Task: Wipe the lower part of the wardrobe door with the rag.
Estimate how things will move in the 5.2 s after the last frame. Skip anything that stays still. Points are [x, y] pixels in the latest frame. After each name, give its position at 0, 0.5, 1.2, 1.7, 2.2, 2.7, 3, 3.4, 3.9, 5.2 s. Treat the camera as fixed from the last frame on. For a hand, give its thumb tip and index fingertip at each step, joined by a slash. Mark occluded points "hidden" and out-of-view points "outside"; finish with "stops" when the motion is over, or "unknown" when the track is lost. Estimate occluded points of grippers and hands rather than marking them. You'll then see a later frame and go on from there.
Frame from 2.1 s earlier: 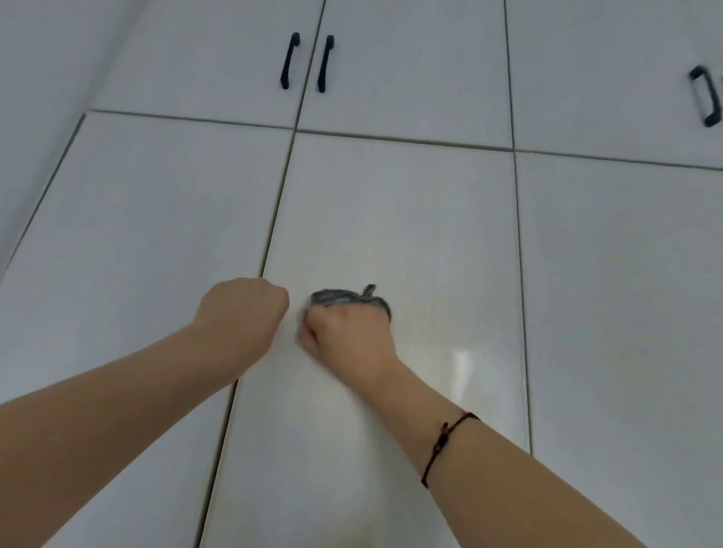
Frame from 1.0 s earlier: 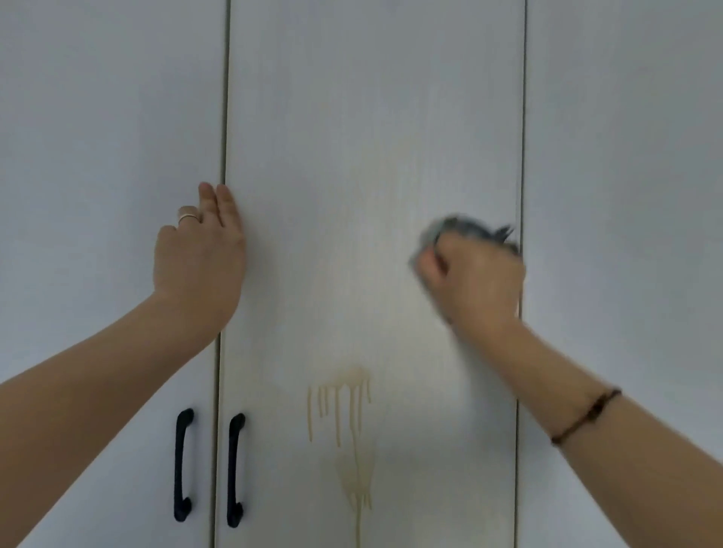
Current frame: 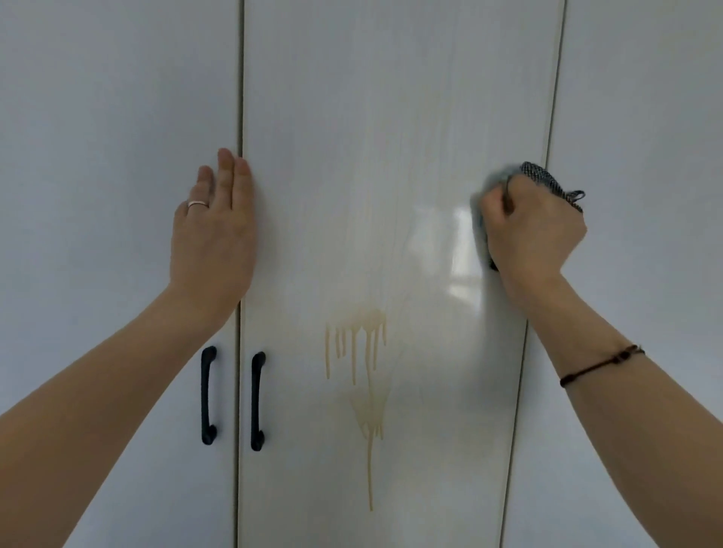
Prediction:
grey-green cleaning rag: [522, 186] [486, 252] [386, 251] [382, 212] [290, 193] [253, 164] [269, 218] [298, 331] [300, 399] [243, 271]
left hand: [222, 225]/[229, 165] [279, 392]/[207, 362] [263, 409]/[207, 397] [257, 403]/[211, 383] [260, 406]/[211, 381] [259, 413]/[211, 387] [267, 429]/[221, 399] [262, 414]/[213, 387] [276, 405]/[210, 379] [258, 420]/[216, 398]
right hand: [509, 185]/[513, 216] [470, 249]/[479, 282] [357, 260]/[373, 276] [360, 217]/[369, 243] [263, 211]/[276, 226] [225, 182]/[247, 199] [246, 242]/[270, 257] [268, 336]/[295, 353] [286, 420]/[281, 398] [241, 292]/[251, 290]

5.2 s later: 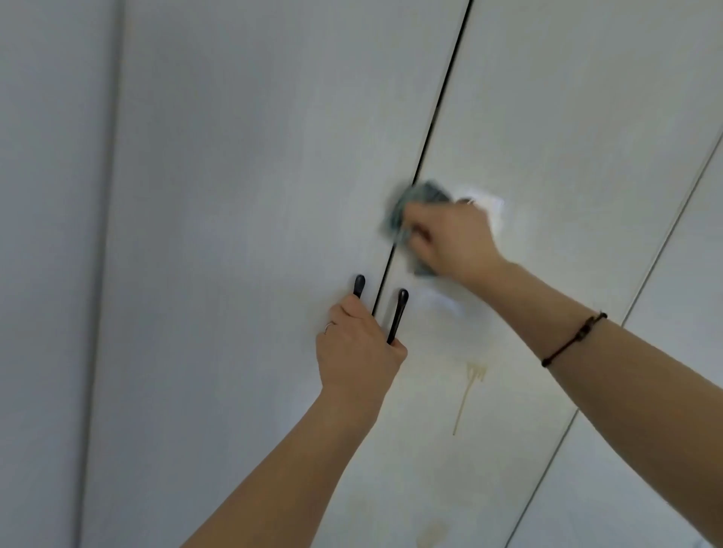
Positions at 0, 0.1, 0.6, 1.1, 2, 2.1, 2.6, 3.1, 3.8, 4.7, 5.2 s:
grey-green cleaning rag: [418, 210] [453, 199] [430, 334] [474, 341] [596, 287] [605, 309] [609, 327] [607, 345] [593, 354] [586, 368] [557, 374]
right hand: [416, 230]/[415, 229] [439, 219]/[440, 223] [427, 340]/[426, 347] [472, 343]/[475, 353] [591, 291]/[592, 299] [602, 312]/[602, 320] [606, 332]/[611, 338] [603, 351]/[606, 355] [587, 359]/[586, 366] [595, 367]/[597, 376] [548, 386]/[556, 392]

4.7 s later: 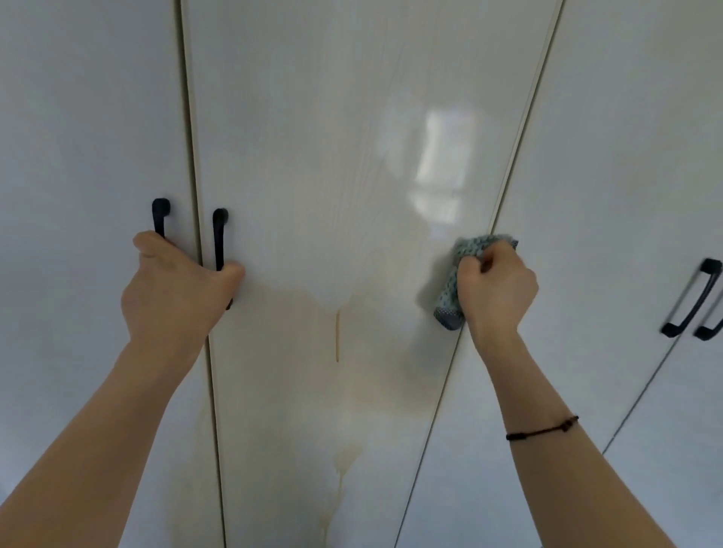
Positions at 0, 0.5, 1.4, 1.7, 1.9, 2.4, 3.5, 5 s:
grey-green cleaning rag: [468, 266] [434, 277] [337, 359] [367, 226] [311, 352] [294, 278] [270, 315] [248, 290]
left hand: [223, 269]/[173, 255] [225, 265]/[172, 249] [216, 267]/[172, 243] [219, 267]/[176, 244] [220, 268]/[176, 243] [222, 265]/[173, 247] [173, 290]/[181, 259] [176, 291]/[176, 259]
right hand: [476, 264]/[478, 273] [427, 291]/[430, 296] [329, 374]/[330, 381] [358, 233]/[363, 239] [303, 361]/[306, 364] [283, 291]/[289, 298] [254, 317]/[258, 328] [234, 330]/[231, 286]

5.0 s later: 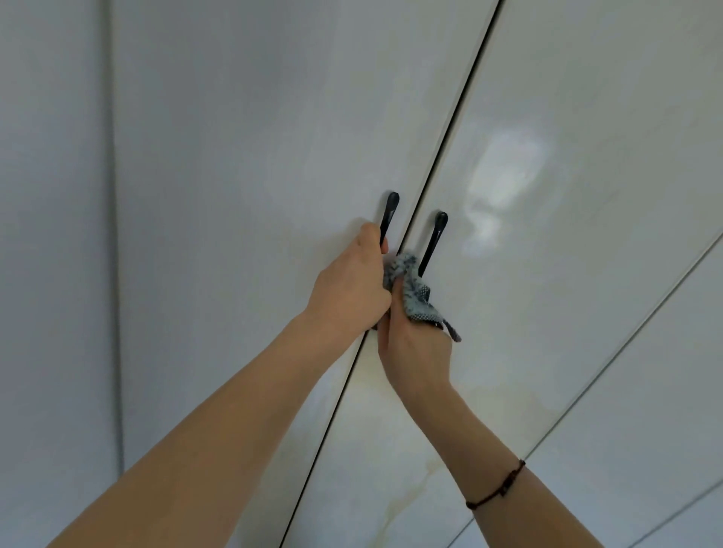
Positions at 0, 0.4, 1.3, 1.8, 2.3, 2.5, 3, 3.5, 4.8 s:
grey-green cleaning rag: [413, 292] [420, 349] [355, 377] [369, 359] [365, 364] [353, 305] [384, 303] [416, 324] [427, 412]
left hand: [373, 282]/[383, 253] [366, 283]/[381, 254] [336, 301]/[348, 280] [334, 369]/[339, 370] [338, 413]/[347, 367] [331, 366]/[325, 294] [348, 383]/[361, 313] [342, 385]/[341, 384] [345, 370]/[354, 368]
right hand: [387, 325]/[402, 284] [395, 361]/[408, 347] [342, 369]/[358, 375] [348, 353]/[364, 374] [347, 353]/[361, 385] [331, 293]/[343, 328] [368, 293]/[376, 326] [405, 314]/[411, 346] [413, 409]/[428, 429]

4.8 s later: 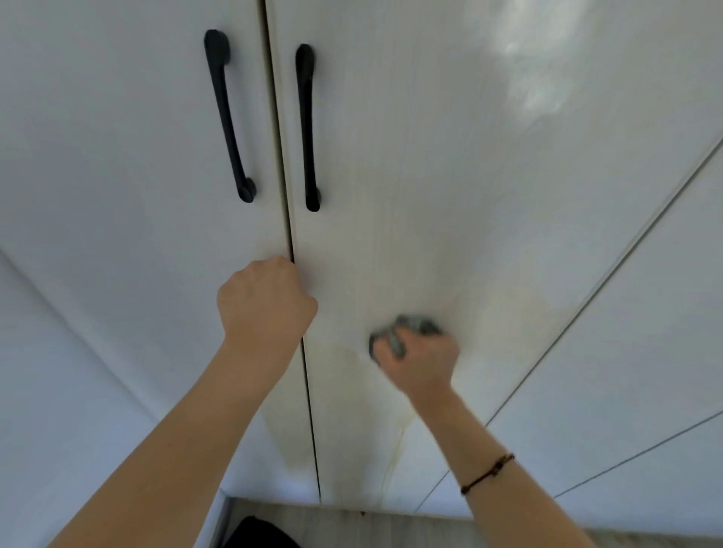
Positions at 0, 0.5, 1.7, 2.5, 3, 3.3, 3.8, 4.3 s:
grey-green cleaning rag: [402, 333] [432, 319] [494, 363] [559, 496] [652, 299] [481, 365] [526, 374] [542, 294]
left hand: [279, 306]/[283, 303] [281, 304]/[283, 308] [281, 314]/[296, 313] [284, 313]/[288, 323] [286, 316]/[292, 325] [286, 311]/[288, 317] [288, 313]/[290, 316] [287, 319]/[292, 321]
right hand: [387, 332]/[404, 352] [422, 311]/[438, 337] [485, 362]/[506, 386] [564, 468]/[579, 495] [613, 292]/[642, 317] [468, 372]/[489, 378] [514, 355]/[534, 383] [518, 292]/[539, 303]

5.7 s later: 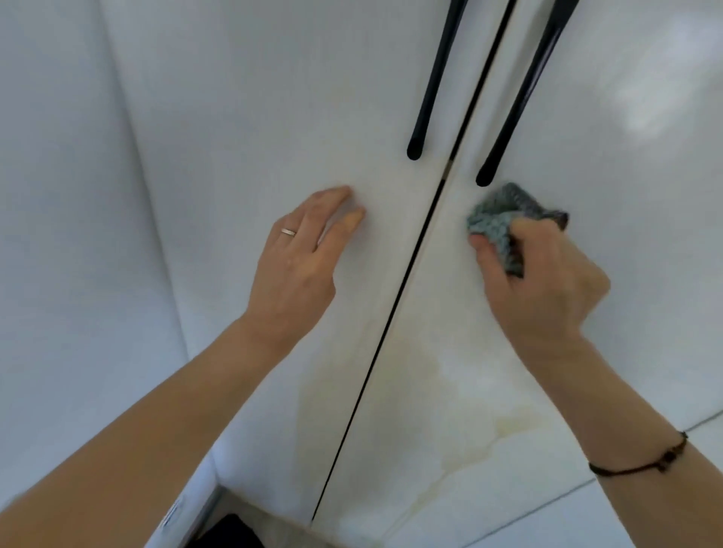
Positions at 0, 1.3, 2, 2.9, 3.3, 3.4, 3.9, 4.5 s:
grey-green cleaning rag: [508, 221] [351, 342] [425, 314] [355, 369] [312, 378] [324, 372] [329, 371] [447, 375]
left hand: [304, 238]/[345, 208] [294, 283]/[328, 254] [297, 277]/[322, 254] [315, 291]/[324, 265] [310, 294]/[320, 267] [310, 297]/[321, 269] [306, 299]/[319, 272] [325, 305]/[318, 271]
right hand: [475, 235]/[500, 239] [346, 347]/[356, 350] [408, 319]/[424, 308] [351, 373]/[361, 377] [316, 382]/[312, 395] [325, 377]/[326, 387] [330, 378]/[331, 388] [439, 367]/[446, 383]

